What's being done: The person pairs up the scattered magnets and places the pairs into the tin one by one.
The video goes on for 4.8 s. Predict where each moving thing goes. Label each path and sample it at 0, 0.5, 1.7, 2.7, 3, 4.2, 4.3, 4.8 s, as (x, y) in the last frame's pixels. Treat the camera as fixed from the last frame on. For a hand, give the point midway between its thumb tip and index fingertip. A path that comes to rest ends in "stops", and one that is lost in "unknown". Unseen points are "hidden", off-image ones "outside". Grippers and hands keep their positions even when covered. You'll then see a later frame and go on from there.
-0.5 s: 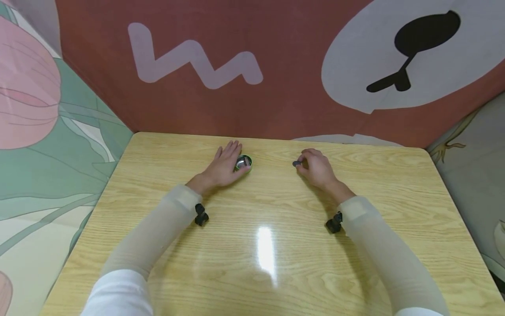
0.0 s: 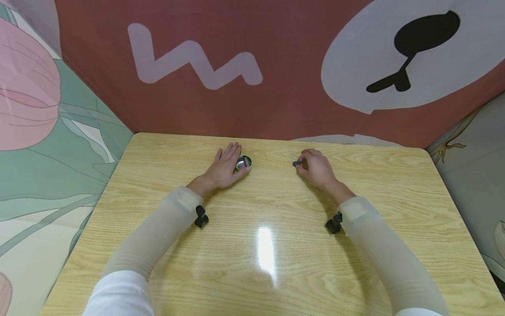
pair of small dark magnets: (297, 163) (297, 163) (291, 160) (278, 158) (274, 158) (257, 157) (256, 156) (250, 156)
right hand: (301, 165) (301, 164) (294, 161) (281, 159) (277, 158) (260, 157) (259, 157) (252, 157)

